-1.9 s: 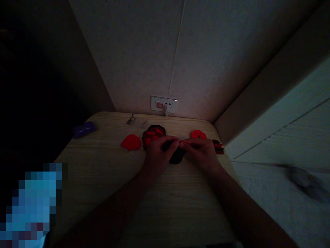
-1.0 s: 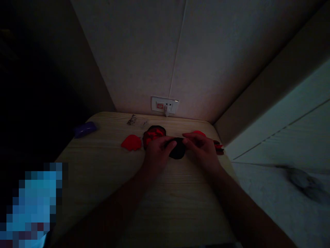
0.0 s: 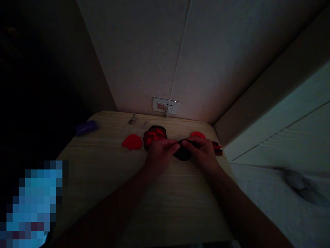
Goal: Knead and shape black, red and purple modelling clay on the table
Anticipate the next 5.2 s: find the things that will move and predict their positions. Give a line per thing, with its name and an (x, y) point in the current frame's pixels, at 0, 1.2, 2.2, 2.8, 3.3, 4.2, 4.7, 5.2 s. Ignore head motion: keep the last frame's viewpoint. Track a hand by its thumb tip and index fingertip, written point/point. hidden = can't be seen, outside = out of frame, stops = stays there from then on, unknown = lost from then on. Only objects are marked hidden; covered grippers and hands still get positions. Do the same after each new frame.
black clay piece: (183, 152) (180, 154) (180, 152) (178, 148) (177, 146) (179, 151) (181, 155) (180, 150)
left hand: (180, 145)/(181, 143) (179, 143)/(180, 143) (180, 144)/(180, 143) (176, 140)/(177, 139) (175, 139)/(176, 138) (176, 139)/(179, 142) (180, 144)/(182, 146) (179, 143)/(179, 143)

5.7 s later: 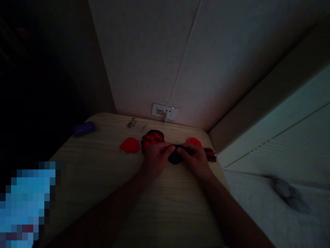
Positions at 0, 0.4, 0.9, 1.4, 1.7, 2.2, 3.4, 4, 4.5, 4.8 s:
black clay piece: (176, 155) (176, 159) (180, 161) (177, 159) (177, 157) (174, 155) (176, 155) (178, 154) (179, 162) (178, 157)
left hand: (175, 148)/(176, 149) (176, 147)/(177, 150) (178, 152)/(180, 152) (178, 149)/(178, 148) (176, 148)/(176, 148) (176, 147)/(175, 146) (176, 148)/(177, 152) (175, 146)/(176, 149) (178, 153)/(180, 155) (176, 150)/(177, 152)

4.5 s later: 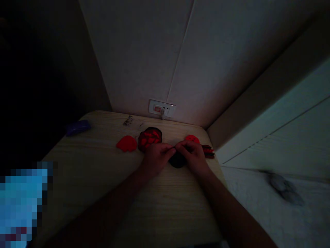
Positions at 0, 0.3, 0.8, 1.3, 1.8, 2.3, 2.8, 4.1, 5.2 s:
black clay piece: (177, 159) (176, 154) (175, 154) (172, 149) (172, 151) (175, 152) (173, 152) (173, 151) (176, 154)
left hand: (176, 150)/(178, 153) (174, 147)/(176, 149) (173, 146)/(174, 147) (170, 141)/(170, 141) (175, 146)/(173, 145) (175, 145)/(176, 149) (175, 145)/(175, 145) (173, 145)/(173, 146) (173, 145)/(172, 150)

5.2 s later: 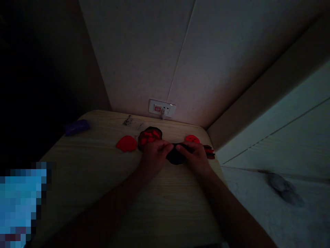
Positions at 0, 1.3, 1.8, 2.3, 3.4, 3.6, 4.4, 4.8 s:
black clay piece: (176, 154) (175, 152) (174, 150) (173, 146) (174, 150) stops
left hand: (174, 145)/(173, 150) (175, 147)/(174, 146) (172, 144)/(173, 144) (170, 140)/(169, 142) (174, 146)/(174, 146) (174, 147)/(174, 147) (173, 145)/(174, 148) (169, 141)/(170, 144)

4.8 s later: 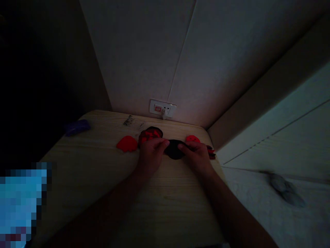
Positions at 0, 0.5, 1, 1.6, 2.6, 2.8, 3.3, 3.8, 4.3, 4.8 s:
left hand: (170, 141)/(170, 144) (171, 140)/(171, 142) (172, 142)/(171, 143) (171, 141)/(170, 149) (177, 147)/(177, 148) (177, 147)/(176, 149) (176, 146)/(174, 145) (177, 147)/(175, 146) (177, 146)/(176, 150) (176, 144)/(173, 147)
right hand: (178, 146)/(178, 146) (179, 145)/(177, 146) (179, 144)/(178, 147) (176, 148)/(176, 147) (177, 148)/(177, 147) (176, 148)/(177, 146) (177, 148)/(178, 146) (176, 148)/(176, 149) (178, 146)/(177, 149) (173, 151)/(175, 155)

